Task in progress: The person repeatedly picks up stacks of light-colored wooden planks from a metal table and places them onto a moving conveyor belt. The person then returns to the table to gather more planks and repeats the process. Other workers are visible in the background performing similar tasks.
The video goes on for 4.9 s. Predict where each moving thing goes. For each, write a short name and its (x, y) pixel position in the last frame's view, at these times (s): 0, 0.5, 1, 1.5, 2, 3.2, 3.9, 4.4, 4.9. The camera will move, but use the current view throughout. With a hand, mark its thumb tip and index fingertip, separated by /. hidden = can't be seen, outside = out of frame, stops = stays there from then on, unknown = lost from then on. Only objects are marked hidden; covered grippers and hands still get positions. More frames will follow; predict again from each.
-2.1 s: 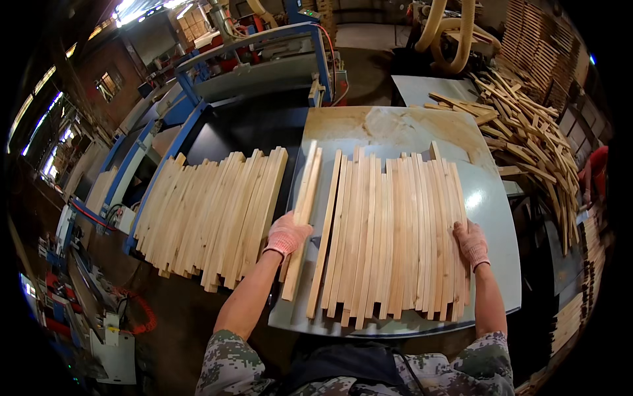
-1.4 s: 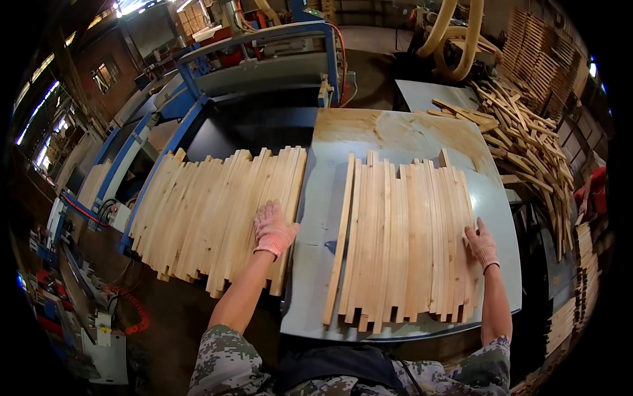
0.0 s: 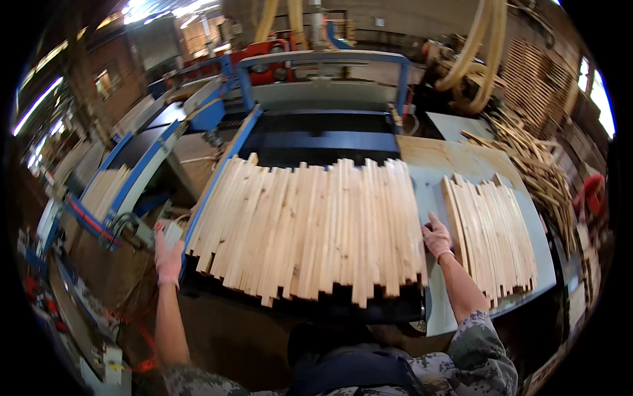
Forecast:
left hand: (175, 236)/(163, 226) (297, 349)/(291, 348) (305, 358)/(299, 359) (307, 354)/(302, 354) (312, 359)/(309, 359) (318, 361)/(313, 359) stops

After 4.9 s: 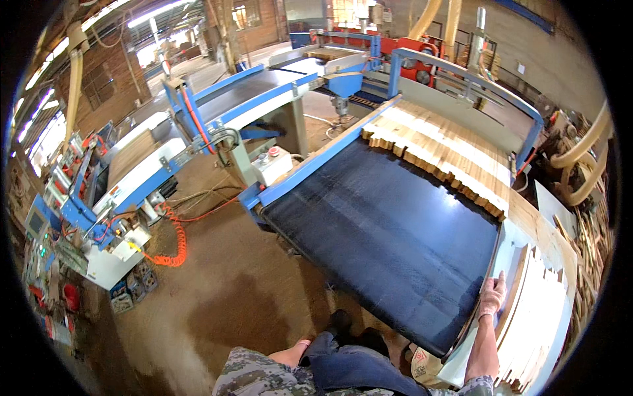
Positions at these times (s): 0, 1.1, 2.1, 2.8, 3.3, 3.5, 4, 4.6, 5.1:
left hand: (319, 344)/(316, 344) (312, 344)/(309, 345) (312, 339)/(311, 341) (386, 294)/(395, 298) (474, 335)/(478, 315) (480, 338)/(485, 313) (479, 339)/(488, 316) stops
right hand: (492, 280)/(502, 272) (490, 281)/(502, 273) (490, 282)/(502, 275) (487, 295)/(501, 286) (545, 334)/(556, 334) (548, 339)/(555, 341) (552, 330)/(545, 341) stops

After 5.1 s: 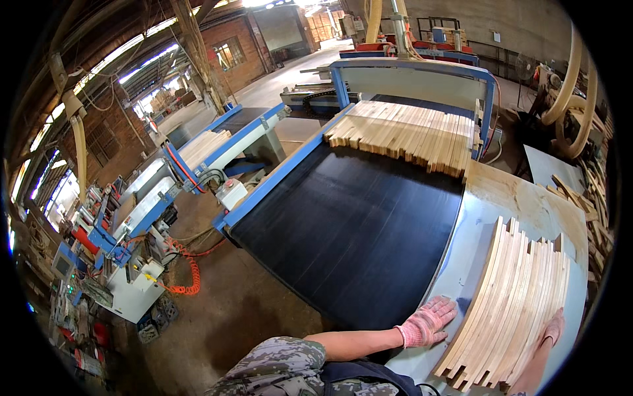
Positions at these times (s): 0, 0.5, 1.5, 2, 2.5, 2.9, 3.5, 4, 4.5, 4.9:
batch of pale wooden strips: (514, 305) (514, 305) (373, 248) (301, 210) (324, 218) hidden hidden hidden hidden hidden
left hand: (445, 334)/(455, 309) (450, 335)/(457, 304) (330, 255)/(328, 231) (282, 210)/(274, 198) (300, 214)/(305, 208) outside outside unknown
right hand: (564, 310)/(560, 314) (560, 305)/(557, 316) (437, 268)/(443, 282) (333, 221)/(343, 226) (306, 315)/(312, 323) outside outside outside unknown

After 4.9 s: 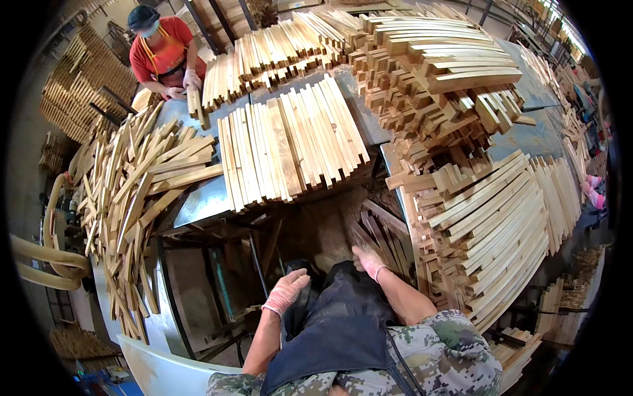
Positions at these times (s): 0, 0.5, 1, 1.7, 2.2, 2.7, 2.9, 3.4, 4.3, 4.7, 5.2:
batch of mixed wooden strips: (282, 147) (282, 147) (274, 145) (271, 146) (271, 167) (269, 183) (259, 189) (216, 268) outside outside outside
wide darker wooden plank: (284, 147) (284, 147) (284, 141) (277, 144) (279, 163) (272, 175) (269, 180) (237, 253) outside outside outside
left hand: (306, 277)/(305, 271) (234, 198)/(225, 199) (246, 182)/(241, 181) (232, 167)/(226, 168) (236, 186)/(230, 180) (234, 209)/(228, 200) (227, 222)/(217, 209) (220, 332)/(188, 317) outside outside outside
right hand: (354, 247)/(352, 254) (352, 177)/(351, 192) (349, 180)/(343, 186) (321, 153)/(334, 139) (326, 186)/(331, 187) (332, 197)/(331, 202) (335, 196)/(332, 197) (295, 210)/(289, 205) outside outside outside

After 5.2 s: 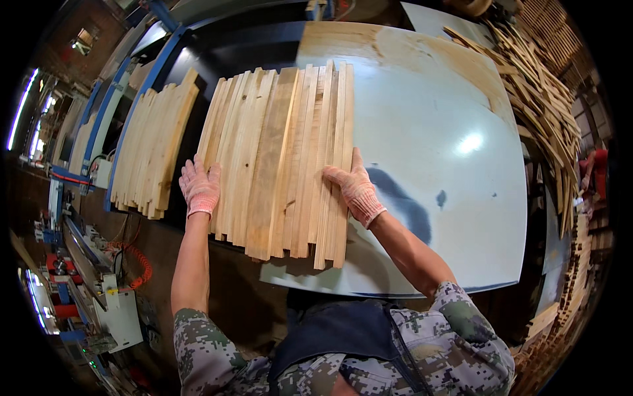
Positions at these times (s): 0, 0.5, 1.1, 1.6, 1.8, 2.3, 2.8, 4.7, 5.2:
batch of mixed wooden strips: (277, 160) (251, 151) (234, 149) stops
wide darker wooden plank: (270, 160) (238, 152) (221, 149) (254, 157) (296, 170) (328, 171) (350, 174) (345, 170) (343, 160)
small bundle of wooden strips: hidden (294, 152) (291, 155) (370, 171) (367, 172) (365, 175) (371, 175) stops
left hand: (215, 166)/(193, 156) (236, 167)/(218, 140) (215, 152)/(222, 143) (241, 160)/(255, 152) (284, 166)/(301, 168) (319, 173)/(330, 171) (343, 181)/(338, 165) (157, 228)/(178, 222) (212, 255)/(237, 250)
right hand: (326, 167)/(347, 150) (280, 157)/(308, 145) (279, 153)/(306, 119) (360, 170)/(390, 139) (356, 169)/(390, 140) (353, 167)/(385, 141) (359, 164)/(390, 142) (326, 185)/(344, 160) (341, 207)/(344, 179)

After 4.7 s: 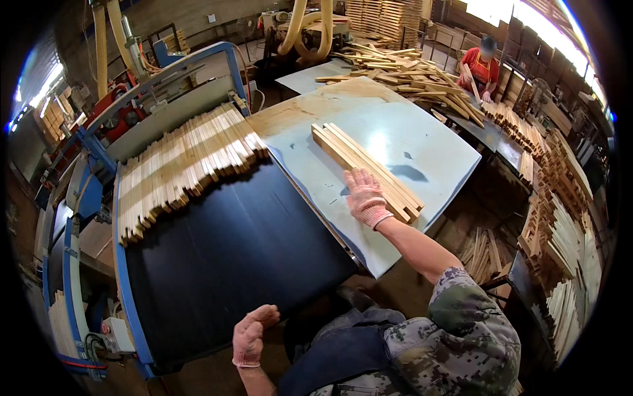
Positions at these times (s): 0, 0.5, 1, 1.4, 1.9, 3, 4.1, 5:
wide darker wooden plank: (354, 176) (347, 174) (350, 184) (354, 178) (332, 184) hidden hidden hidden
small bundle of wooden strips: (368, 168) (368, 168) (368, 168) (367, 172) (343, 178) hidden hidden hidden
left hand: (256, 322)/(267, 307) (334, 284)/(341, 273) (363, 214)/(359, 214) (375, 205)/(352, 202) (357, 218)/(339, 210) (475, 282)/(469, 285) (560, 203)/(559, 209) (559, 213)/(555, 204)
right hand: (350, 195)/(349, 172) (367, 202)/(355, 186) (362, 198)/(358, 180) (377, 184)/(377, 179) (356, 191)/(351, 184) (448, 323)/(446, 328) (549, 263)/(550, 276) (551, 258)/(548, 271)

